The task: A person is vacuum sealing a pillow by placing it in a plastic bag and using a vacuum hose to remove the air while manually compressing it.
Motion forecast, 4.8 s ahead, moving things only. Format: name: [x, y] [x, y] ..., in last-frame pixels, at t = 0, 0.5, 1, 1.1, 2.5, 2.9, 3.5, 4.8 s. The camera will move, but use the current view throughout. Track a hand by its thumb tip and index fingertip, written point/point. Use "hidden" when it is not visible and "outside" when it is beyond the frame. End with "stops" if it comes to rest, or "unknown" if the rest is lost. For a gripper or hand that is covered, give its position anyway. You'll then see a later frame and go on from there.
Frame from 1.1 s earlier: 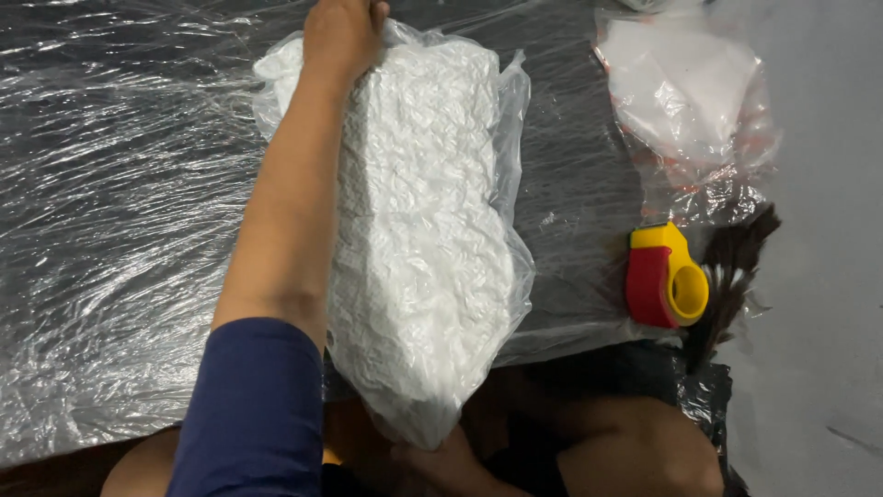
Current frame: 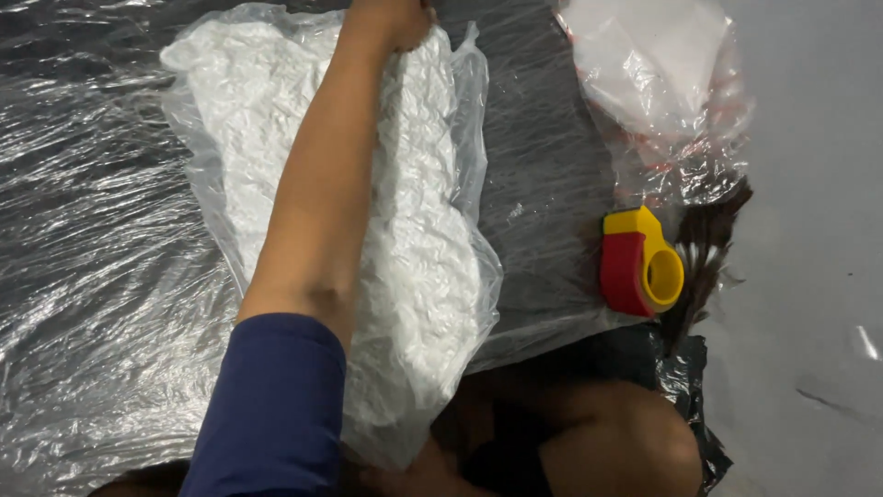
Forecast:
white pillow in clear plastic bag: [362, 221] [364, 222] [372, 215] [374, 216] [370, 205] [369, 203] [372, 202] [351, 248]
right hand: [375, 481]/[381, 407] [370, 477]/[383, 402] [374, 469]/[385, 399] [375, 470]/[387, 401] [382, 461]/[390, 396] [385, 458]/[389, 402] [387, 448]/[386, 422] [371, 454]/[375, 467]

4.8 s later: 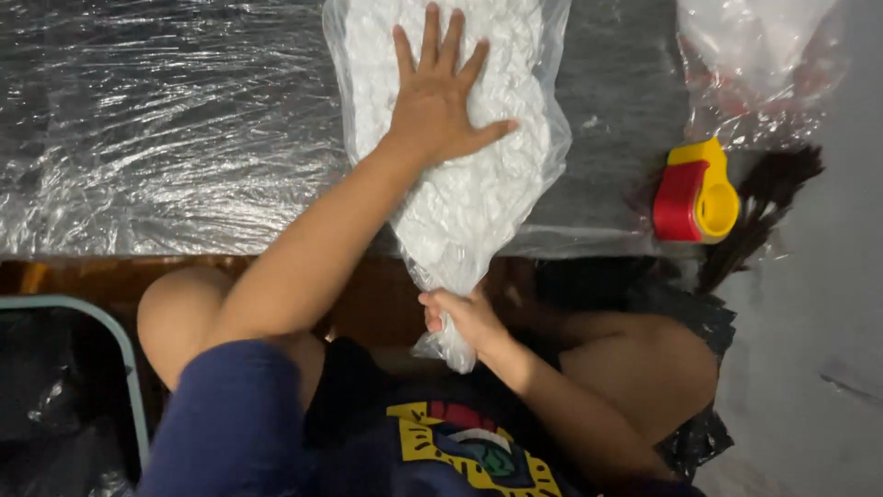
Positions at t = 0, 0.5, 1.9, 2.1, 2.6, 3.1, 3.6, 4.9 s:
white pillow in clear plastic bag: [455, 110] [457, 104] [460, 99] [458, 102] [472, 98] [464, 82] [469, 67] [455, 55]
vacuum hose with white nozzle: hidden hidden hidden hidden [444, 383] [430, 380] [421, 375] [411, 334]
left hand: [510, 114]/[478, 28] [517, 118]/[486, 30] [519, 118]/[488, 32] [516, 120]/[487, 32] [410, 185]/[388, 164] [442, 324]/[435, 306] [422, 325]/[420, 307] [444, 333]/[402, 287]
right hand: [429, 300]/[431, 310] [434, 314]/[426, 296] [428, 315]/[423, 301] [421, 313]/[423, 317] [410, 294]/[422, 309] [413, 256]/[422, 277] [412, 225]/[413, 248] [417, 172]/[415, 190]

